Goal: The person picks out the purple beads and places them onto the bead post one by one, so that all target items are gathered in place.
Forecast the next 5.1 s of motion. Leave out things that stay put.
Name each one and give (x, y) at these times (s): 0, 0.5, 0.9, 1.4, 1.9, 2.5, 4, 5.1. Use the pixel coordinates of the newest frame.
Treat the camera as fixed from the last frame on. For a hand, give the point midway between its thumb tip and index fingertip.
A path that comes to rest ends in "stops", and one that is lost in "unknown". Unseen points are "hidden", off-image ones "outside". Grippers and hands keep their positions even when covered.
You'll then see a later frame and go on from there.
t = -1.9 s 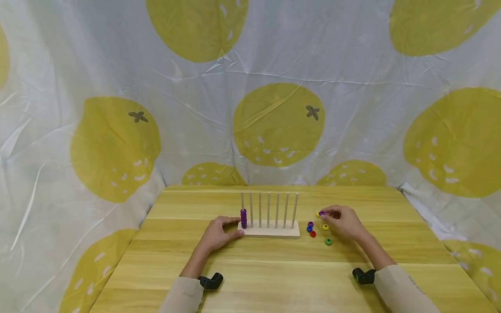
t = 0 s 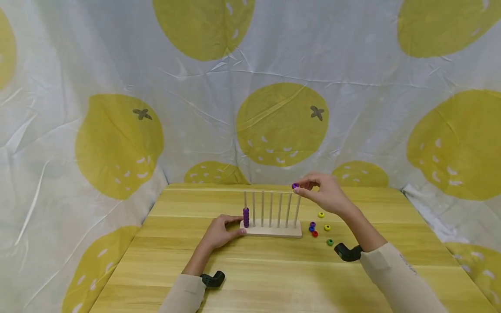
purple bead: (295, 186) (268, 187) (252, 187) (246, 188) (245, 190) (246, 207) stops
right hand: (289, 190) (262, 191) (245, 191) (238, 192) (238, 194) (241, 188) (293, 192) (316, 212)

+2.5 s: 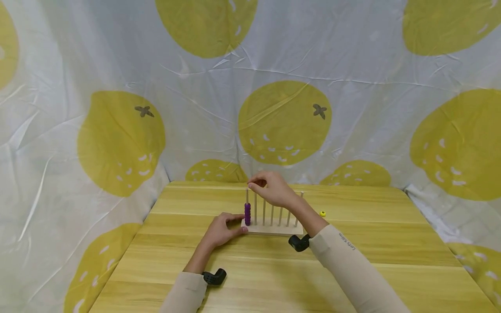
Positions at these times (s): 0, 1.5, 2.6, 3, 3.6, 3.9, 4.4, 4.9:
right hand: (243, 186) (295, 190) (318, 211) (315, 220) stops

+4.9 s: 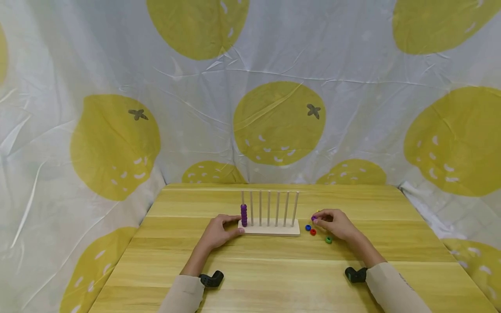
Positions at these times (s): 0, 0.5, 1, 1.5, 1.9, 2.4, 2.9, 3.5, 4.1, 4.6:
purple bead: (314, 217) (316, 212) (315, 203) (308, 192) (297, 184) (277, 182) (253, 182) (241, 188) (242, 190) (243, 203)
right hand: (309, 221) (311, 215) (310, 207) (304, 196) (292, 188) (272, 186) (246, 185) (235, 192) stops

